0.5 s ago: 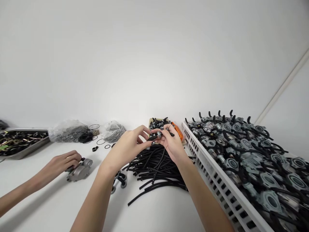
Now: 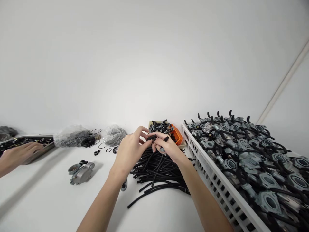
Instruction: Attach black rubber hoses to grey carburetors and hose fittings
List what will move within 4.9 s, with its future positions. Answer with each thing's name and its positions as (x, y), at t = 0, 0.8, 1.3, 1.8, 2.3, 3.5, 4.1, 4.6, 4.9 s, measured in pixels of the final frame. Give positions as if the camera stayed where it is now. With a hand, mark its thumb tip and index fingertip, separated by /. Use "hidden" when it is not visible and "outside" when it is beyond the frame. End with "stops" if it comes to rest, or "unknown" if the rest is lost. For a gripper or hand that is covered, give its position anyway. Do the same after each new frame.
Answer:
grey metal carburetor: (82, 172) (82, 171) (77, 177) (144, 226) (158, 211) (150, 213) (155, 219) stops
black elbow fitting with grey cap: (152, 137) (174, 126) (177, 126) (180, 124) (176, 127) (169, 192) (176, 194) (173, 196) (173, 197)
black elbow fitting with grey cap: (165, 140) (179, 138) (182, 137) (184, 136) (182, 137) (183, 204) (188, 208) (186, 210) (187, 211)
left hand: (151, 140)/(150, 134) (85, 169)/(68, 166) (83, 182)/(79, 168) (131, 231)/(146, 221) outside/(160, 199) (160, 226)/(150, 192) (158, 215)/(156, 196) (156, 218)/(154, 197) (155, 217)/(154, 198)
right hand: (154, 139)/(147, 135) (173, 126)/(172, 124) (175, 125)/(175, 124) (177, 127)/(177, 122) (175, 125)/(177, 129) (164, 193)/(162, 189) (172, 192)/(168, 191) (169, 197)/(166, 198) (168, 197)/(165, 197)

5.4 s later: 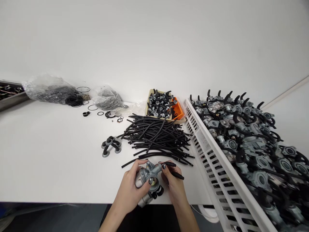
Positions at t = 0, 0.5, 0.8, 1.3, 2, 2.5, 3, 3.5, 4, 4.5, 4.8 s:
black elbow fitting with grey cap: (167, 164) (167, 164) (168, 164) (158, 157) (159, 158) (162, 163) (163, 163) (162, 163) (161, 162) (164, 164) (164, 165)
black elbow fitting with grey cap: (177, 175) (177, 174) (176, 173) (171, 169) (175, 169) stops
left hand: (148, 179)/(148, 163) (149, 180)/(149, 164) (149, 181)/(149, 164) (144, 171)/(142, 161) (145, 172)/(143, 161) (145, 179)/(144, 165) (147, 182)/(146, 166) (147, 179)/(145, 165) (146, 178)/(145, 165) (148, 180)/(146, 165) (148, 181)/(146, 166)
right hand: (162, 164)/(160, 168) (161, 163)/(158, 162) (161, 164)/(159, 164) (164, 165)/(166, 157) (170, 168)/(171, 159) (164, 170)/(167, 157) (160, 168)/(159, 163) (162, 166)/(154, 162) (159, 169)/(154, 160) stops

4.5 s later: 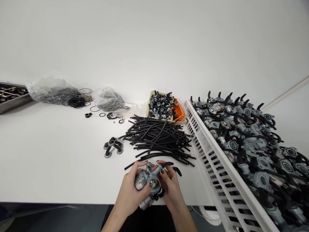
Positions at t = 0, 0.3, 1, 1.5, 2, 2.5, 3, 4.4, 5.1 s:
left hand: (150, 181)/(148, 166) (150, 182)/(148, 166) (148, 179)/(146, 166) (150, 180)/(148, 165) (147, 177)/(146, 165) (149, 177)/(147, 165) (149, 175)/(147, 165) (149, 178)/(148, 166) (149, 174)/(147, 166)

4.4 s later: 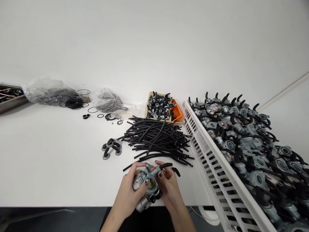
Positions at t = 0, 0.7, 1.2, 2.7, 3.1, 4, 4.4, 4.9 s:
right hand: (159, 172)/(157, 164) (160, 171)/(156, 164) (161, 171)/(157, 166) (162, 173)/(162, 169) (161, 174)/(161, 169) (160, 174)/(156, 167) (159, 174)/(156, 169) (162, 175)/(156, 166)

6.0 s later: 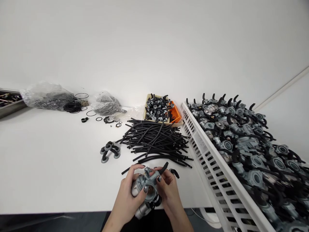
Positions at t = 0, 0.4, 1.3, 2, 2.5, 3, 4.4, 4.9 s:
grey metal carburetor: (146, 192) (146, 192) (143, 191) (145, 193) (143, 192) hidden (137, 174) (136, 173)
black elbow fitting with grey cap: (163, 169) (164, 171) (163, 170) (167, 175) (164, 172) (164, 178) (151, 164) (149, 161)
left hand: (147, 184)/(144, 168) (148, 186)/(145, 169) (146, 180)/(143, 167) (147, 181)/(144, 169) (144, 177)/(143, 165) unknown
right hand: (157, 176)/(155, 170) (158, 179)/(156, 171) (163, 174)/(156, 168) (161, 175)/(160, 174) (162, 173)/(158, 168) (161, 180)/(159, 177) (150, 164)/(144, 162) (147, 162)/(147, 161)

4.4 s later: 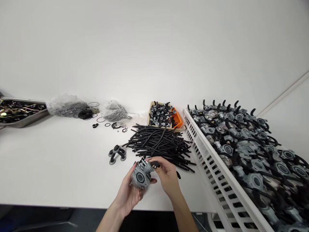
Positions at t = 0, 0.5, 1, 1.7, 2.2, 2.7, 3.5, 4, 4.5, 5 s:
grey metal carburetor: (141, 175) (141, 174) (142, 169) (140, 181) (146, 184) (146, 196) (144, 195) (134, 181) (133, 180) (134, 178)
black elbow fitting with grey cap: (154, 164) (153, 162) (152, 155) (137, 157) (145, 159) (150, 169) (149, 165) (133, 154) stops
long black rubber hose: hidden hidden hidden hidden hidden hidden hidden hidden (173, 142) (231, 179)
left hand: (139, 164)/(150, 170) (138, 165)/(149, 169) (134, 163)/(146, 165) (131, 166)/(143, 170) (134, 166)/(146, 163) (137, 167)/(153, 173) (136, 167)/(152, 175) (130, 164)/(143, 167) (129, 165)/(141, 167) (127, 165)/(139, 165)
right hand: (153, 164)/(148, 162) (151, 163)/(150, 162) (147, 177)/(154, 155) (141, 187)/(143, 162) (154, 176)/(149, 167) (165, 166)/(167, 156) (150, 166)/(146, 163) (166, 141)/(159, 139) (168, 140)/(167, 138) (211, 158)/(215, 151)

